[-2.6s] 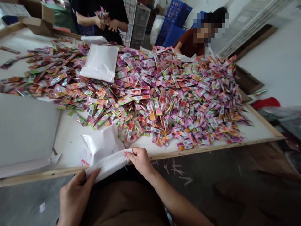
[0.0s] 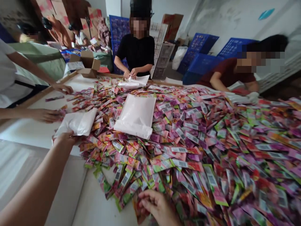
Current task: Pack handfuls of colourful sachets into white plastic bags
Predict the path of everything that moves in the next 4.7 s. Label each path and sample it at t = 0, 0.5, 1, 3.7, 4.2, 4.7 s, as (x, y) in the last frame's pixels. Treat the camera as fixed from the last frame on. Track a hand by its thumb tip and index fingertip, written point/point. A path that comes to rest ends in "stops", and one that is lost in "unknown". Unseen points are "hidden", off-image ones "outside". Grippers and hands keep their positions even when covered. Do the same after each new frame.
right hand: (140, 198)/(139, 197) (159, 218)/(153, 211) (193, 213)/(184, 209) outside outside (195, 205)/(187, 202)

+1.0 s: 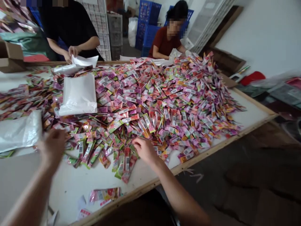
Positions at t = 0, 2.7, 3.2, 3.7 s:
right hand: (136, 144)/(130, 144) (132, 167)/(126, 164) (134, 174)/(134, 177) (142, 141)/(138, 142)

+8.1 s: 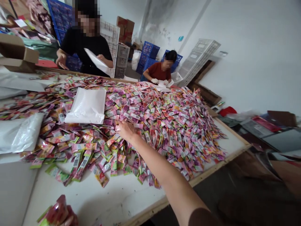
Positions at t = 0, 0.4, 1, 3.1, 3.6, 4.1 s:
handful of colourful sachets: hidden (57, 222) outside hidden hidden (77, 225)
right hand: (119, 129)/(119, 125) (135, 128)/(134, 126) (129, 142)/(127, 136) (170, 177)/(168, 178) (166, 182)/(165, 182) (147, 166)/(146, 166)

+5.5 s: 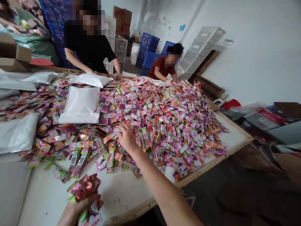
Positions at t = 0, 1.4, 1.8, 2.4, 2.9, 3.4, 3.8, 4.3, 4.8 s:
handful of colourful sachets: (86, 198) hidden hidden outside outside (85, 218) (81, 210) (83, 215) (93, 209)
right hand: (115, 135)/(114, 133) (112, 202)/(110, 187) (139, 120)/(140, 116) (106, 185)/(103, 182) (116, 201)/(110, 197) (86, 203)/(89, 179) (86, 206)/(86, 182) outside/(79, 204) (84, 220)/(87, 200)

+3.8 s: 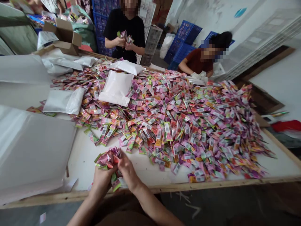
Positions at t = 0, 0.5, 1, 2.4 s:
handful of colourful sachets: (111, 166) (112, 170) (120, 169) (133, 160)
left hand: (118, 164)/(115, 160) (119, 172)/(121, 168) (102, 175)/(106, 162) (124, 154)/(125, 145)
right hand: (118, 163)/(115, 148) (106, 190)/(110, 161) (114, 173)/(116, 161) (133, 164)/(133, 151)

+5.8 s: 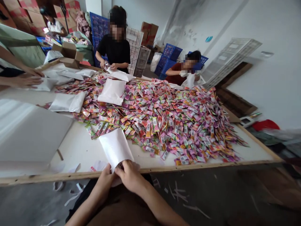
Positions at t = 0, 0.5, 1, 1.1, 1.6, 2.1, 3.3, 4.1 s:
white padded plastic bag: (117, 151) (120, 157) (124, 162) (123, 163) (125, 164) (130, 160) (126, 164) (122, 159)
left hand: (120, 171)/(121, 164) (122, 180)/(125, 175) (119, 153)/(121, 152) (127, 157)/(131, 150) (126, 168)/(133, 164) (126, 183)/(135, 170) (107, 188)/(126, 171) (116, 182)/(117, 178)
right hand: (116, 168)/(118, 163) (121, 168)/(121, 163) (123, 177)/(121, 173) (130, 178)/(126, 177) (142, 162)/(142, 157) (127, 196)/(124, 197) (168, 187)/(168, 189) (140, 176)/(137, 172)

